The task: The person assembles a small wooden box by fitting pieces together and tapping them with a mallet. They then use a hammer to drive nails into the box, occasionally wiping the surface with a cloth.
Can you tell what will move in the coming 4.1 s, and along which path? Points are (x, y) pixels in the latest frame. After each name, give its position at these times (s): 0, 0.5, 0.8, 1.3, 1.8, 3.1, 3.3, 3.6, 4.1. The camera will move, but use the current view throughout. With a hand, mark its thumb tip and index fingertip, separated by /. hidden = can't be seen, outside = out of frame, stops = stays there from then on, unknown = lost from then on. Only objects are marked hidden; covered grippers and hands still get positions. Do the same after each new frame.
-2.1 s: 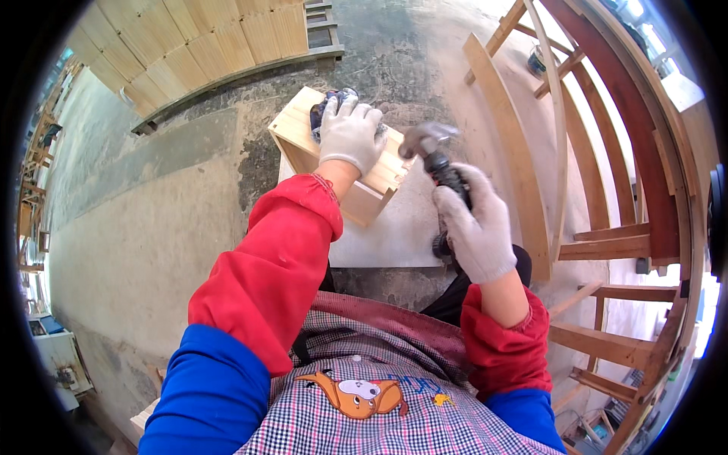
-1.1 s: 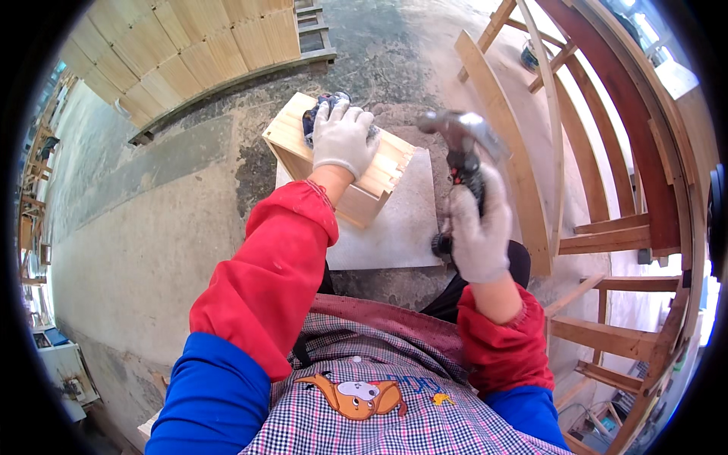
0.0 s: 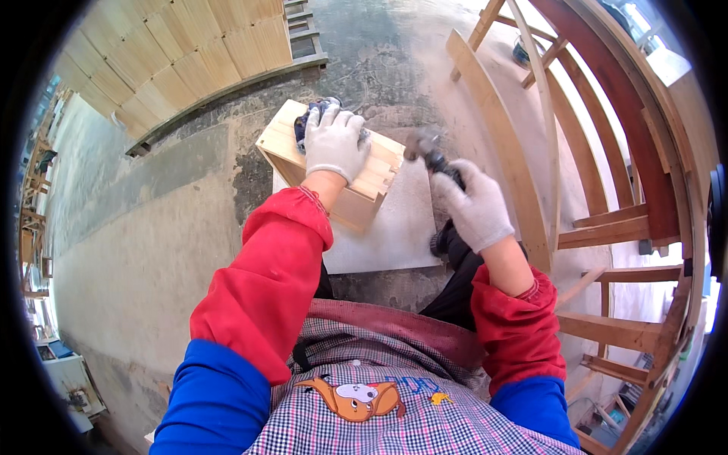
claw hammer with black handle: (439, 165) (452, 144) (438, 162) (453, 138) (451, 141) (441, 166) (444, 166) (451, 150) (435, 157)
right hand: (438, 180)/(444, 177) (445, 163)/(448, 160) (438, 173)/(442, 172) (449, 152)/(453, 147) (442, 157)/(443, 158) (440, 179)/(446, 177) (437, 184)/(441, 179) (444, 165)/(445, 167) (437, 159)/(445, 160)

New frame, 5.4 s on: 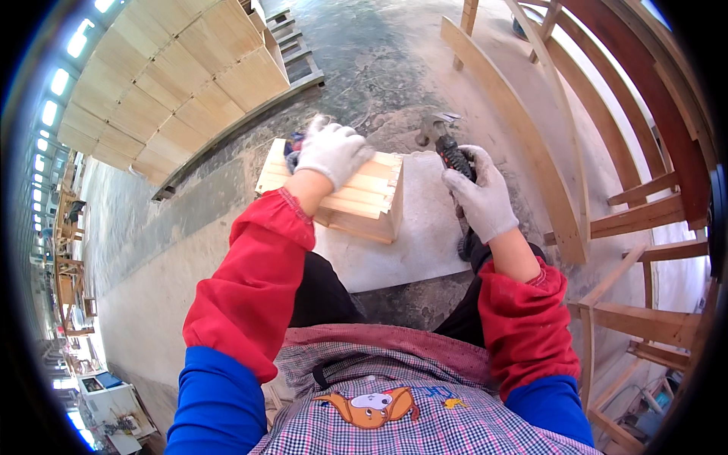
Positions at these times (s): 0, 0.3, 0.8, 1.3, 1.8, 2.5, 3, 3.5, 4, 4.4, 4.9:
claw hammer with black handle: (453, 157) (437, 167) (426, 170) (429, 165) (437, 164) (430, 183) (425, 212) (431, 194) (432, 196) (415, 267) (395, 256)
dark blue patterned cloth: (305, 146) (291, 151) (287, 154) (283, 158) (282, 160) (283, 161) (287, 158) (319, 150) stops
left hand: (366, 155)/(359, 151) (345, 147)/(337, 146) (346, 147)/(337, 147) (345, 146)/(336, 147) (345, 145)/(336, 147) (345, 145)/(336, 147) (346, 145)/(337, 143) (389, 197)/(393, 144) (410, 159)/(393, 160) (407, 148)/(387, 154) (406, 150)/(388, 157)
right hand: (446, 174)/(453, 157) (431, 188)/(436, 159) (425, 183)/(435, 166) (422, 178)/(432, 164) (425, 190)/(438, 169) (424, 205)/(434, 190) (425, 226)/(434, 209) (430, 205)/(433, 210) (429, 204)/(434, 205) (420, 258)/(407, 271) (385, 261)/(387, 264)

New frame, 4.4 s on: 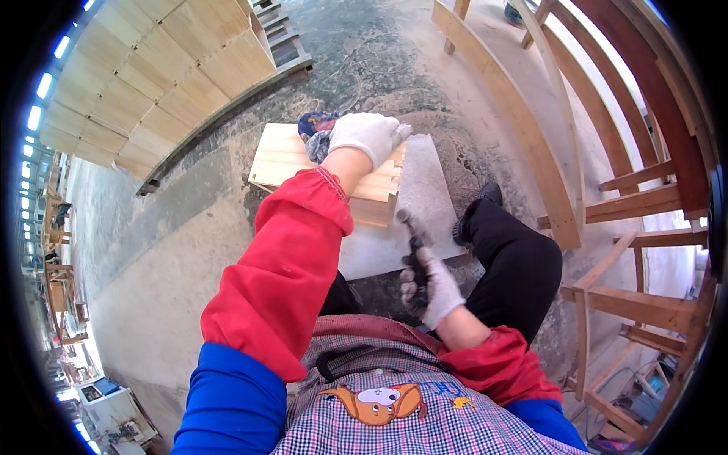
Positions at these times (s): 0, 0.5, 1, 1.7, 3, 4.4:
claw hammer with black handle: (416, 253) (394, 242) (446, 248) (486, 163) (408, 186) (484, 196)
small wooden box: (332, 174) (331, 177) (332, 179) (330, 177) (318, 175) (374, 182)
dark blue patterned cloth: (317, 132) (317, 132) (317, 132) (317, 132) hidden (348, 234)
left hand: (407, 130)/(386, 137) (407, 133)/(386, 140) (391, 181)/(401, 131) (400, 124)/(392, 123) (389, 214)/(365, 200) (290, 204)/(305, 203)
right hand: (421, 244)/(407, 257) (384, 248)/(386, 250) (438, 246)/(438, 255) (484, 166)/(481, 175) (411, 214)/(413, 190) (479, 206)/(480, 197)

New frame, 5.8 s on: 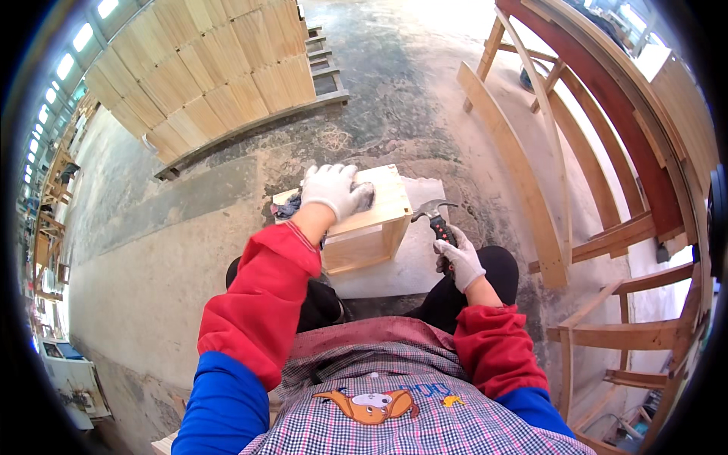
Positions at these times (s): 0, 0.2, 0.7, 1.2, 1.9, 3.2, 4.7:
claw hammer with black handle: (440, 230) (455, 221) (452, 197) (452, 195) (448, 188) (450, 165) (431, 169)
left hand: (366, 179)/(352, 163) (372, 187)/(358, 174) (367, 185)/(352, 183) (366, 183)/(350, 182) (366, 183)/(352, 184) stops
right hand: (437, 241)/(440, 227) (449, 236)/(456, 217) (450, 224)/(455, 191) (442, 225)/(450, 189) (445, 206)/(450, 182) (442, 193)/(449, 167) (431, 181)/(436, 172)

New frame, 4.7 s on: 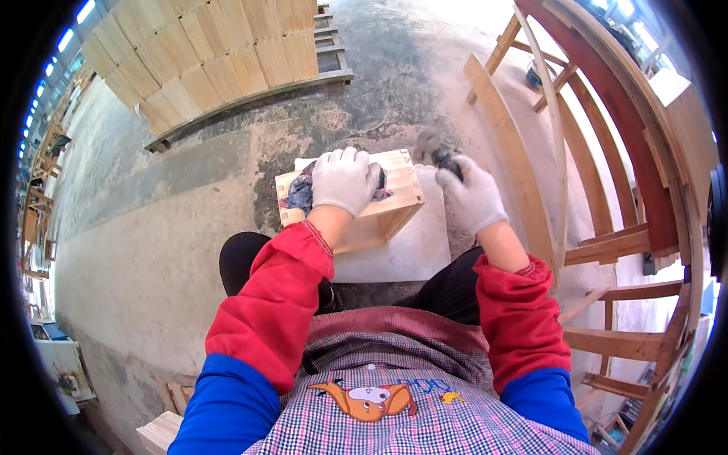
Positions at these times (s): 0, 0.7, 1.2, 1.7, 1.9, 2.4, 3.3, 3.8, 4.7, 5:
claw hammer with black handle: (444, 160) (437, 172) (444, 161) (455, 148) (441, 168) (439, 155) (388, 248) (382, 234) (421, 246) (420, 242)
dark blue patterned cloth: (321, 187) (324, 186) (323, 186) (321, 185) (325, 184) (322, 186) (316, 192) (303, 196) (302, 190) (302, 190)
left hand: (374, 167)/(363, 166) (377, 168)/(366, 166) (374, 167)/(364, 165) (373, 170)/(364, 166) (378, 169)/(368, 166) (375, 169)/(364, 166) (375, 171)/(364, 161) (372, 173)/(364, 161) (414, 194)/(399, 140) (398, 165)/(385, 153)
right hand: (443, 173)/(448, 164) (433, 182)/(443, 170) (442, 171)/(449, 165) (448, 167)/(453, 159) (439, 176)/(446, 172) (437, 163)/(443, 163) (383, 231)/(377, 242) (380, 212)/(378, 218) (417, 252)/(416, 256) (416, 249)/(417, 254)

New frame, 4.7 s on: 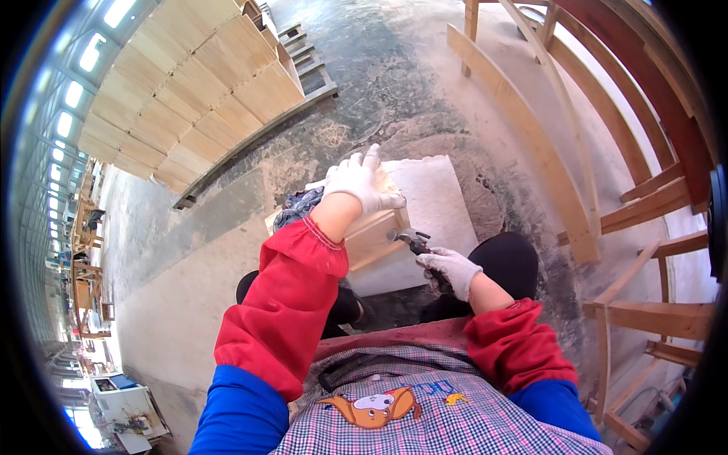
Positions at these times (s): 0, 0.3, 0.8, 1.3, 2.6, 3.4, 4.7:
claw hammer with black handle: (423, 250) (422, 246) (437, 235) (422, 201) (420, 163) (411, 148) (392, 236)
left hand: (398, 200)/(371, 148) (379, 173)/(367, 163) (366, 165)/(355, 164) (343, 178)/(331, 184) stops
right hand: (418, 258)/(422, 262) (418, 255)/(423, 259) (431, 245)/(435, 239) (435, 219)/(434, 185) (421, 184)/(422, 152) (405, 171)/(411, 145) (378, 216)/(380, 225)

